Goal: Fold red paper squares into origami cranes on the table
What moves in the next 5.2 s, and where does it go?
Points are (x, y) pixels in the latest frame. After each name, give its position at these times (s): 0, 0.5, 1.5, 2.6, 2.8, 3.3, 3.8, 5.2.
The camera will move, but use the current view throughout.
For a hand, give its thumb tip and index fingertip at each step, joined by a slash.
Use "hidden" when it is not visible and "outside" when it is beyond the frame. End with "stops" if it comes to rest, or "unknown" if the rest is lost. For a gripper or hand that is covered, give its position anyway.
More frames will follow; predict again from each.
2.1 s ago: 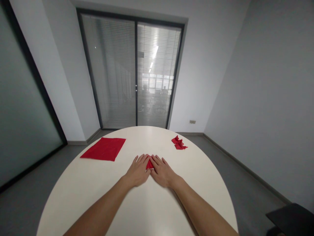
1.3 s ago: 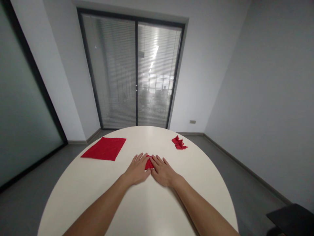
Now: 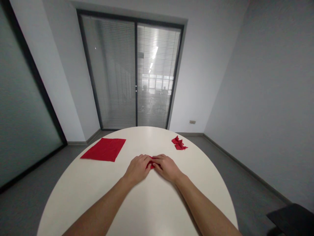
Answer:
left hand: (150, 163)/(153, 162) (145, 157)/(149, 157) (138, 154)/(142, 153) (150, 168)/(155, 160) (149, 168)/(152, 159) (148, 167)/(150, 158) (148, 167)/(153, 160) (150, 169)/(150, 168)
right hand: (154, 164)/(149, 162) (157, 157)/(163, 143) (155, 168)/(147, 158) (153, 169)/(150, 157) (152, 169)/(150, 157) (152, 169)/(154, 157) (155, 168)/(154, 158) (161, 170)/(156, 168)

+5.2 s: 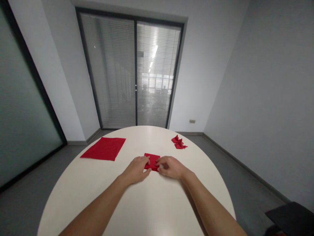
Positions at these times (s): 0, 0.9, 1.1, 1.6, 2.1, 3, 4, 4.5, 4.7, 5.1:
left hand: (149, 168)/(149, 167) (148, 164)/(148, 167) (147, 164)/(150, 164) (150, 166)/(153, 164) (149, 166)/(153, 164) (150, 167)/(154, 159) (154, 174)/(155, 162) (155, 181)/(157, 165) stops
right hand: (160, 169)/(156, 167) (159, 164)/(156, 162) (159, 163)/(156, 159) (160, 160)/(156, 161) (155, 165)/(154, 160) (153, 171)/(153, 157) (157, 167)/(153, 157) (158, 163)/(155, 156) (159, 162)/(155, 156) (159, 162)/(156, 153)

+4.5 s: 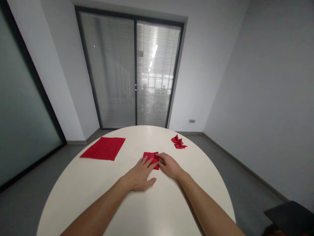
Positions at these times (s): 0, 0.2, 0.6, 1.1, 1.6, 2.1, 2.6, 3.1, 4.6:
left hand: (155, 180)/(157, 164) (157, 182)/(158, 165) (157, 182)/(158, 166) (154, 177)/(157, 166) (151, 174)/(157, 166) (147, 168)/(150, 163) (145, 168)/(149, 165) (146, 170)/(149, 167) (147, 165)/(151, 167)
right hand: (158, 163)/(155, 155) (159, 162)/(155, 155) (159, 162)/(156, 153) (158, 164)/(152, 161) (159, 166)/(154, 164) (159, 167)/(155, 167) stops

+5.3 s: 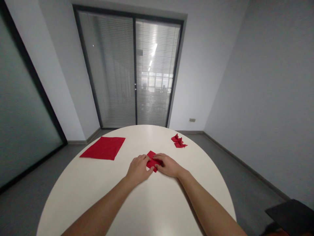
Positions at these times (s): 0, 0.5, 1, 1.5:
right hand: (157, 166)/(151, 159) (158, 172)/(152, 158) (157, 173)/(152, 157) (158, 161)/(155, 158)

